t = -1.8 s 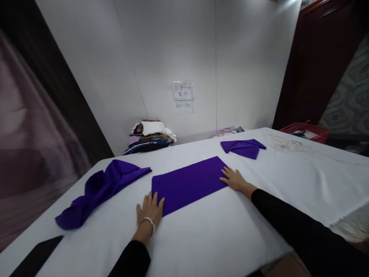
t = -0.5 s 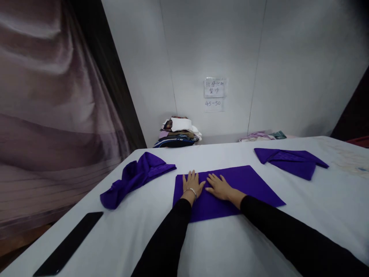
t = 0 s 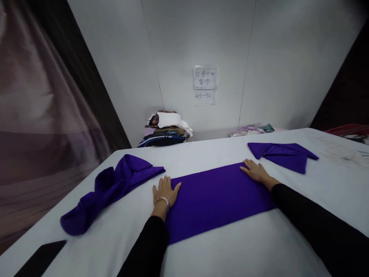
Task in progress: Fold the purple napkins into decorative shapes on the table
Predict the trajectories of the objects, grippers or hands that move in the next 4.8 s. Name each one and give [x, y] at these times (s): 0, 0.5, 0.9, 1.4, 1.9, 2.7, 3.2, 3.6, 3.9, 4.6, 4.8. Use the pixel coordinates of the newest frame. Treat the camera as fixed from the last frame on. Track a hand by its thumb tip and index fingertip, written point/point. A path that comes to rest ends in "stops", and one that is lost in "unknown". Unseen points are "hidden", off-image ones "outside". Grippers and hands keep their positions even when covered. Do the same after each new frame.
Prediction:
purple cloth napkin: [214, 199] [214, 199] [214, 199] [214, 199] [214, 199] [222, 214] [224, 225] [226, 202] [235, 194] [239, 192] [239, 192]
right hand: [241, 168]/[243, 161] [235, 206]/[229, 188] [264, 199]/[262, 184] [264, 207]/[259, 189] [271, 203]/[268, 187] [200, 276]/[194, 224] outside/[179, 242] [234, 189]/[231, 188] [262, 182]/[260, 179] [269, 184]/[266, 176] [267, 185]/[264, 176]

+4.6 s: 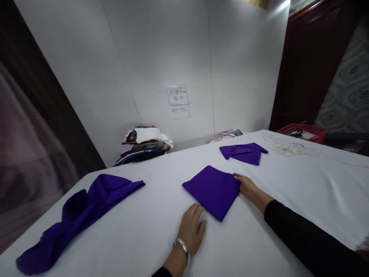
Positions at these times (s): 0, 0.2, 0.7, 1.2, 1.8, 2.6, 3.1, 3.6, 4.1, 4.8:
left hand: [203, 222]/[205, 209] [206, 218]/[207, 206] [212, 210]/[207, 198] [221, 218]/[220, 209] [216, 218]/[218, 222] [199, 192]/[191, 186] [198, 192]/[187, 186] [197, 192]/[187, 186] [202, 194]/[194, 185] [218, 216]/[218, 218]
right hand: [234, 178]/[232, 172] [233, 179]/[231, 173] [240, 175]/[240, 167] [243, 181]/[239, 174] [240, 182]/[236, 178] [224, 202]/[218, 190] unknown

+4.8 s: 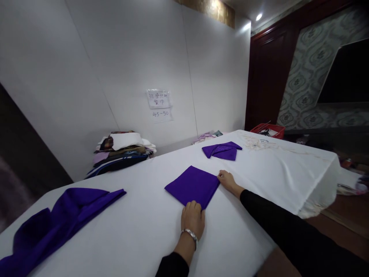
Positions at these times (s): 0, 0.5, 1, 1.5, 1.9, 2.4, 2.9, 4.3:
purple cloth napkin: [194, 185] [195, 186] [193, 189] [193, 189] [193, 189] [193, 189] [193, 189] [193, 211]
left hand: [201, 210]/[201, 212] [200, 209]/[201, 212] [193, 197]/[193, 194] [186, 195]/[177, 190] [186, 195]/[177, 190] [187, 195]/[177, 190] [186, 195]/[176, 190] [173, 234]/[178, 222]
right hand: [219, 177]/[218, 178] [219, 177]/[218, 179] [203, 193]/[199, 185] [192, 199]/[188, 187] [185, 180]/[185, 172] [185, 177]/[185, 170] [207, 177]/[207, 171] [195, 218]/[186, 211]

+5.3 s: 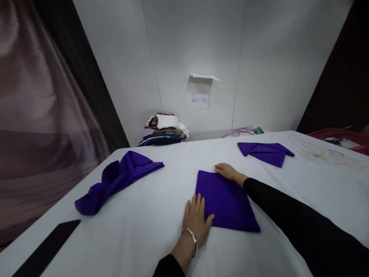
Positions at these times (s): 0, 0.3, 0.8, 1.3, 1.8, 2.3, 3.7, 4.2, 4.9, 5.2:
purple cloth napkin: [225, 200] [225, 199] [217, 200] [214, 206] [215, 205] [215, 205] [214, 199] [212, 203] [208, 206] [204, 206]
left hand: [211, 214]/[203, 197] [225, 225]/[220, 205] [197, 208]/[201, 208] [195, 200]/[195, 192] [197, 196]/[189, 187] [197, 195]/[189, 186] [232, 214]/[235, 214] [223, 222]/[231, 217] [197, 248]/[199, 247] [188, 243]/[188, 247]
right hand: [215, 170]/[213, 168] [228, 176]/[227, 173] [239, 185]/[237, 184] [225, 196]/[218, 188] [202, 184]/[201, 174] [204, 195]/[200, 180] [262, 209]/[247, 193] [254, 215]/[245, 212] [209, 187]/[206, 187] [204, 186]/[200, 184]

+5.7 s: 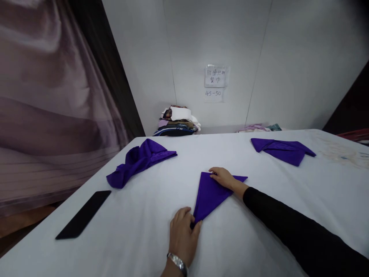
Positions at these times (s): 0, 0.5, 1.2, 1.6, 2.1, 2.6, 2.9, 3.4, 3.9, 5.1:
purple cloth napkin: [212, 192] [212, 192] [211, 190] [215, 186] [218, 181] stops
left hand: [197, 222]/[196, 225] [192, 222]/[194, 226] [189, 226]/[192, 227] [203, 210]/[206, 205] [215, 191]/[210, 180] [214, 193]/[210, 182] [215, 193]/[210, 182] [215, 196]/[209, 183] [188, 219]/[184, 204] [212, 212]/[211, 199]
right hand: [211, 175]/[208, 171] [211, 175]/[208, 171] [211, 176]/[209, 170] [210, 176]/[209, 170] [211, 173]/[209, 168] [227, 169]/[226, 161] [230, 163]/[228, 159] [211, 190]/[205, 176] unknown

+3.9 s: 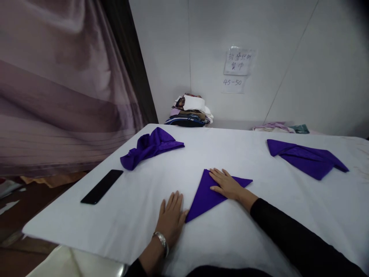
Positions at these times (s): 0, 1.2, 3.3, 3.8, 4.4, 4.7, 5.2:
left hand: [186, 210]/[184, 195] [210, 208]/[211, 195] unknown

